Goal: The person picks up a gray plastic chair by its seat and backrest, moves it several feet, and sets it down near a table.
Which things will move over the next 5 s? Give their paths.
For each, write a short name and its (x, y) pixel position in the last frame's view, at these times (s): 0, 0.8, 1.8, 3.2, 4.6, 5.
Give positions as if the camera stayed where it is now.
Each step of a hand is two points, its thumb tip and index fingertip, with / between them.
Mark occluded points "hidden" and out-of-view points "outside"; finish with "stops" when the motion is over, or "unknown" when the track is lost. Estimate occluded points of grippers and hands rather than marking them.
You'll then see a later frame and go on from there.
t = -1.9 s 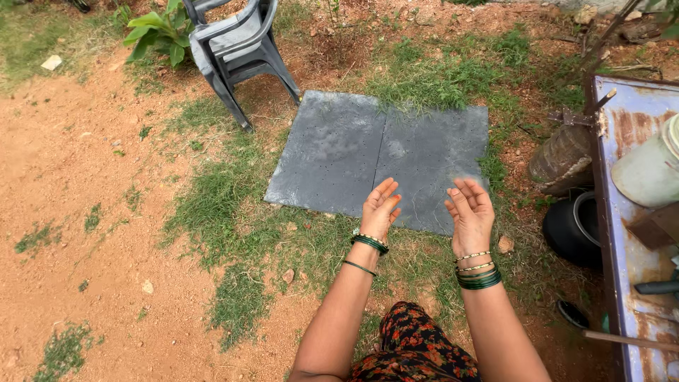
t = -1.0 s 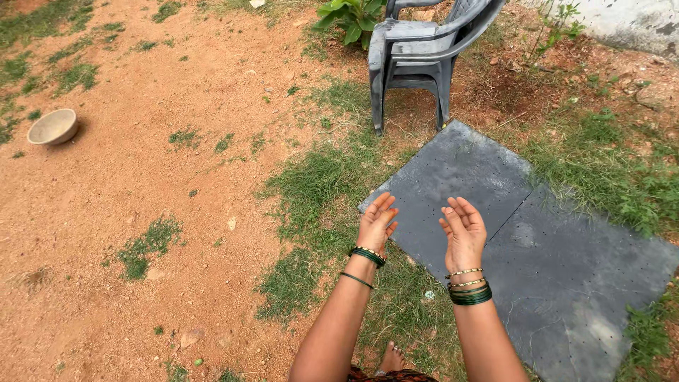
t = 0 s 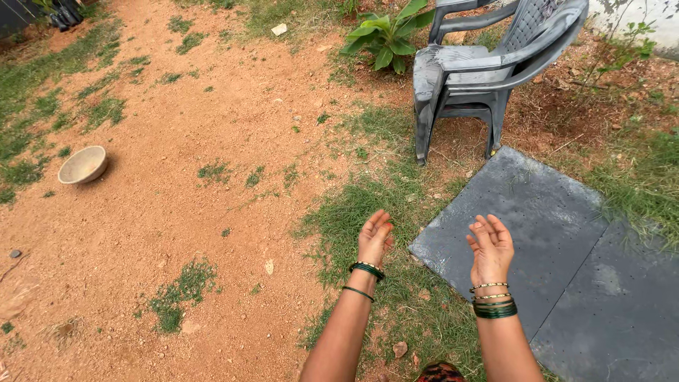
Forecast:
left hand: (388, 224)/(382, 211) (399, 167)/(396, 159) (406, 115)/(405, 112) (452, 85)/(453, 81) (527, 75)/(539, 61) (524, 91)/(537, 80)
right hand: (478, 226)/(488, 216) (467, 163)/(476, 157) (458, 111)/(468, 108) (491, 94)/(505, 96) (570, 105)/(611, 102) (554, 121)/(584, 139)

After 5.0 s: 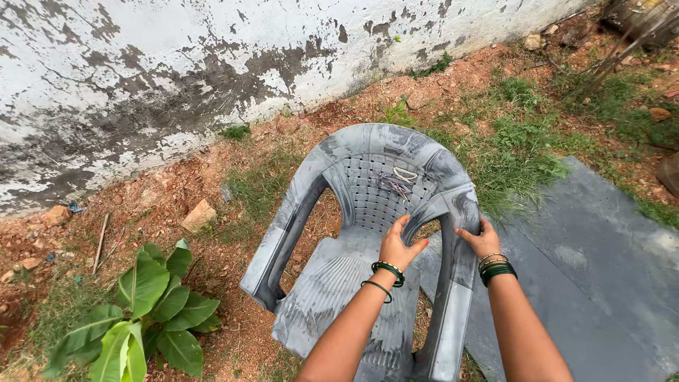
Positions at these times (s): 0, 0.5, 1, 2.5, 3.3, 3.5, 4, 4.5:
gray plastic chair with woven backrest: (366, 255) (367, 266) (365, 272) (355, 271) (352, 289) (357, 298) (358, 299) (351, 310)
left hand: (425, 243)/(406, 217) (458, 293)/(430, 258) (453, 307)/(424, 268) (444, 323)/(415, 280) (447, 352)/(416, 296) (449, 352)/(416, 296) (447, 353)/(415, 298) (450, 359)/(420, 306)
right hand: (454, 230)/(476, 215) (464, 257)/(467, 244) (454, 272)/(451, 255) (430, 332)/(431, 307) (457, 237)/(435, 231) (471, 210)/(447, 205) (437, 227)/(436, 221) (439, 238)/(440, 231)

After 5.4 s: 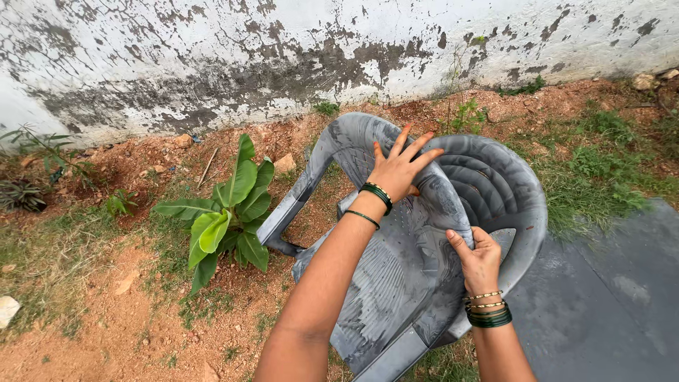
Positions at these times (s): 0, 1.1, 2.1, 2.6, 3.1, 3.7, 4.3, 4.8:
gray plastic chair with woven backrest: (387, 249) (370, 278) (345, 295) (345, 293) (336, 293) (328, 293) (331, 307) (316, 362)
left hand: (411, 194)/(441, 150) (395, 228)/(407, 183) (332, 233)/(359, 207) (341, 232)/(364, 214) (347, 230)/(353, 203) (340, 235)/(333, 191) (323, 245)/(313, 213) (319, 301)/(301, 264)
right hand: (450, 234)/(452, 234) (427, 257)/(431, 257) (383, 273)/(389, 271) (402, 292)/(411, 294) (397, 306)/(423, 298) (366, 250)/(389, 268) (358, 287)/(384, 300) (380, 344)/(411, 359)

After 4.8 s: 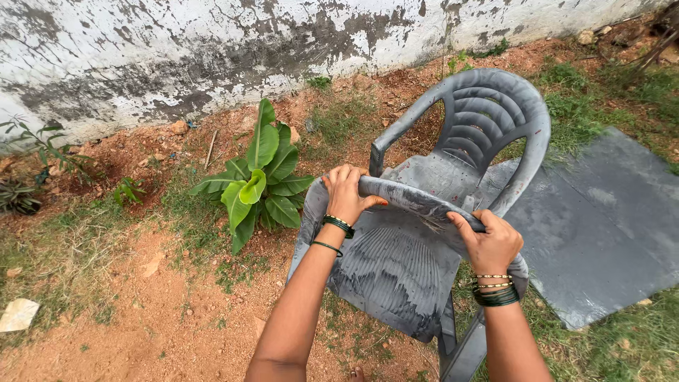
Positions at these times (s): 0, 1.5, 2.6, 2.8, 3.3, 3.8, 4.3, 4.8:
gray plastic chair with woven backrest: (395, 246) (393, 277) (356, 270) (354, 270) (346, 273) (351, 283) (375, 300) (407, 332)
left hand: (386, 203)/(366, 176) (385, 234)/(380, 213) (304, 238)/(286, 221) (296, 241)/(279, 224) (289, 247)/(269, 229) (308, 248)/(288, 223) (357, 265)/(344, 236) (408, 278)/(395, 247)
right hand: (451, 214)/(476, 221) (378, 224)/(400, 218) (384, 229)/(399, 211) (377, 231)/(392, 214) (368, 240)/(386, 227) (388, 253)/(407, 239) (438, 292)/(454, 283) (496, 314)/(513, 315)

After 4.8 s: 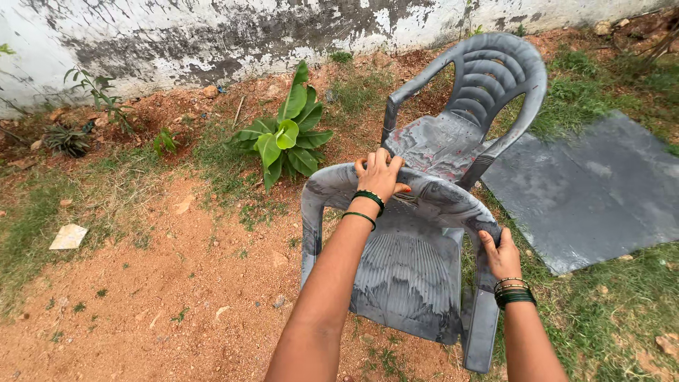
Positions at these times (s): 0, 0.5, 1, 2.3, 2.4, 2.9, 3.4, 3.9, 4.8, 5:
gray plastic chair with woven backrest: (405, 242) (426, 248) (425, 249) (399, 222) (399, 221) (397, 219) (406, 225) (424, 238) (454, 258) (452, 259)
left hand: (409, 191)/(401, 165) (423, 194)/(415, 166) (420, 196)/(407, 168) (372, 169)/(367, 134) (370, 170)/(366, 134) (356, 169)/(351, 134) (376, 169)/(375, 133) (408, 179)/(416, 143) (451, 200)/(468, 166) (445, 196)/(448, 163)
right hand: (481, 232)/(497, 237) (508, 232)/(525, 219) (457, 205)/(468, 183) (414, 159)/(419, 136) (413, 158)/(418, 134) (407, 155)/(415, 130) (431, 161)/(443, 137) (473, 183)/(488, 160) (531, 225)/(551, 205) (532, 226)/(551, 208)

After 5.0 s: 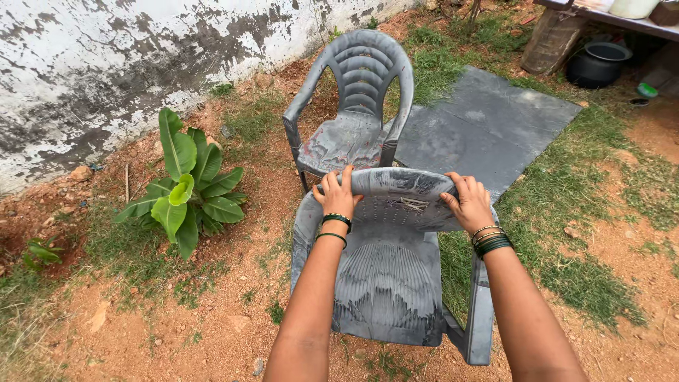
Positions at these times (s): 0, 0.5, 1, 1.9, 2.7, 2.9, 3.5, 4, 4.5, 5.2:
gray plastic chair with woven backrest: (390, 253) (414, 252) (458, 259) (493, 259) (507, 258) (501, 252) (493, 227) (502, 219) (509, 208) (528, 164)
left hand: (361, 197)/(351, 166) (402, 193)/(398, 160) (469, 194)/(477, 162) (513, 204)/(527, 161) (566, 240)/(580, 196) (587, 252)/(599, 207) (557, 228)/(572, 197) (545, 199)/(564, 181) (603, 196)/(620, 187) (602, 138)/(600, 130)
right hand: (440, 196)/(447, 174) (488, 192)/(495, 172) (481, 175)/(485, 159) (595, 190)/(601, 186) (615, 204)/(621, 204) (611, 203)/(619, 206) (592, 186)/(581, 187) (579, 167)/(566, 178) (656, 168)/(628, 185) (635, 171)/(624, 187)

